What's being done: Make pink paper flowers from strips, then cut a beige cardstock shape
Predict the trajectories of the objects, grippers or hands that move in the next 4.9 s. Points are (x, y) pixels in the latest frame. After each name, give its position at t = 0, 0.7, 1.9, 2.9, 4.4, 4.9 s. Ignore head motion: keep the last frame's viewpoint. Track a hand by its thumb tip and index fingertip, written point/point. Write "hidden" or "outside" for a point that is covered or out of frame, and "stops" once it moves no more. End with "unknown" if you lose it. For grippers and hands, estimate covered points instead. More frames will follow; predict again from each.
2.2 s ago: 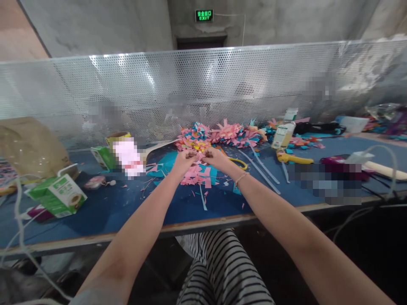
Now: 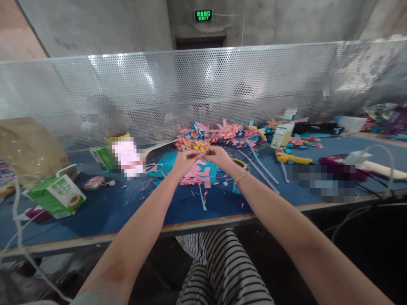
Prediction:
left hand: (199, 158)/(201, 154) (199, 157)/(198, 157) (201, 154)/(200, 157) (205, 156)/(201, 161) (205, 165)/(198, 166) (202, 164)/(201, 163)

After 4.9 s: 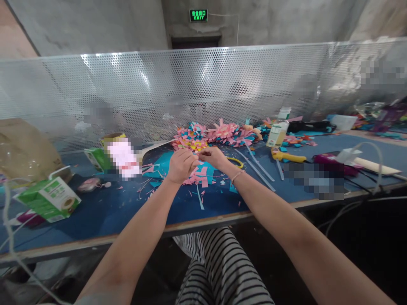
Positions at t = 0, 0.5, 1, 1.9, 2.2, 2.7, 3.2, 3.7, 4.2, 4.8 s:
narrow pink paper strip: (196, 158) (195, 163) (194, 164) (194, 165) (194, 166) (192, 164) (190, 165) (192, 169) (195, 166) (197, 165)
left hand: (199, 164)/(197, 163) (188, 162)/(192, 161) (182, 168)/(184, 164) (191, 170)/(194, 168) (189, 175)/(194, 174) (185, 167)/(189, 161) (184, 166)/(186, 167) (184, 171)/(186, 166) (192, 171)/(194, 170) (198, 170)/(194, 171)
right hand: (197, 158)/(197, 158) (203, 162)/(196, 162) (215, 161)/(209, 157) (198, 168)/(196, 169) (197, 168)/(195, 168) (201, 161)/(197, 160) (199, 167)/(194, 168) (203, 175)/(194, 173) (204, 170)/(194, 168) (203, 166)/(195, 164)

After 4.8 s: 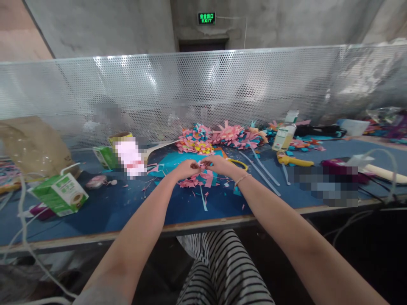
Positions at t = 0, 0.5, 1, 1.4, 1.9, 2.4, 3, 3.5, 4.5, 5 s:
narrow pink paper strip: (201, 165) (200, 162) (200, 161) (200, 160) (200, 159) (199, 155) (200, 158) (201, 157) (203, 162) hidden
left hand: (202, 171)/(198, 171) (202, 168)/(198, 168) (198, 162)/(194, 164) (202, 163)/(198, 162) (200, 159)/(198, 160) (199, 156)/(199, 157) (199, 157)/(200, 160) (202, 158)/(204, 159) (188, 171)/(185, 172) (186, 162)/(184, 160)
right hand: (207, 167)/(199, 165) (206, 164)/(200, 161) (207, 162)/(201, 157) (205, 163)/(200, 158) (203, 162)/(201, 160) (199, 159)/(201, 155) (202, 156)/(202, 154) (202, 155)/(202, 153) (205, 163)/(208, 165) (204, 168)/(204, 171)

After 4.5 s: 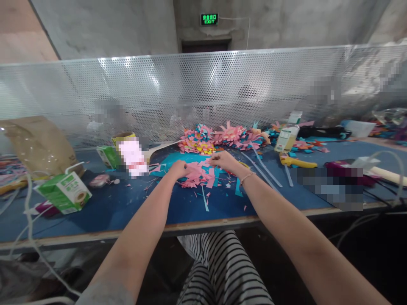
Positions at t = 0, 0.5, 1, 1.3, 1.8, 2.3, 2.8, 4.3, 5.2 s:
pink paper sheet: (193, 170) (193, 165) (193, 164) (194, 167) (195, 165) (199, 159) (201, 158) (192, 151) (201, 158)
left hand: (190, 171)/(187, 172) (188, 162)/(186, 160) (185, 160)/(185, 161) (185, 161)/(187, 163) (185, 160)/(185, 161) (197, 153)/(193, 155) (203, 154)/(202, 154) (193, 150)/(185, 152) (201, 155)/(197, 154)
right hand: (207, 163)/(210, 165) (206, 168)/(206, 171) (208, 168)/(207, 172) (208, 168)/(207, 171) (209, 167)/(209, 171) (207, 158)/(206, 159) (201, 162)/(201, 149) (205, 157)/(207, 157) (209, 154)/(211, 155)

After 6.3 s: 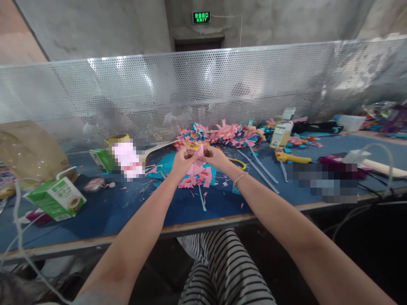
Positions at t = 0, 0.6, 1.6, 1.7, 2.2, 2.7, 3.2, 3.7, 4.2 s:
right hand: (197, 158)/(202, 156) (202, 151)/(202, 151) (203, 150)/(203, 149) (203, 150)/(204, 150) (203, 150)/(205, 151) (203, 149)/(207, 152) (202, 151)/(206, 155) (198, 156)/(205, 159) (197, 164)/(203, 164)

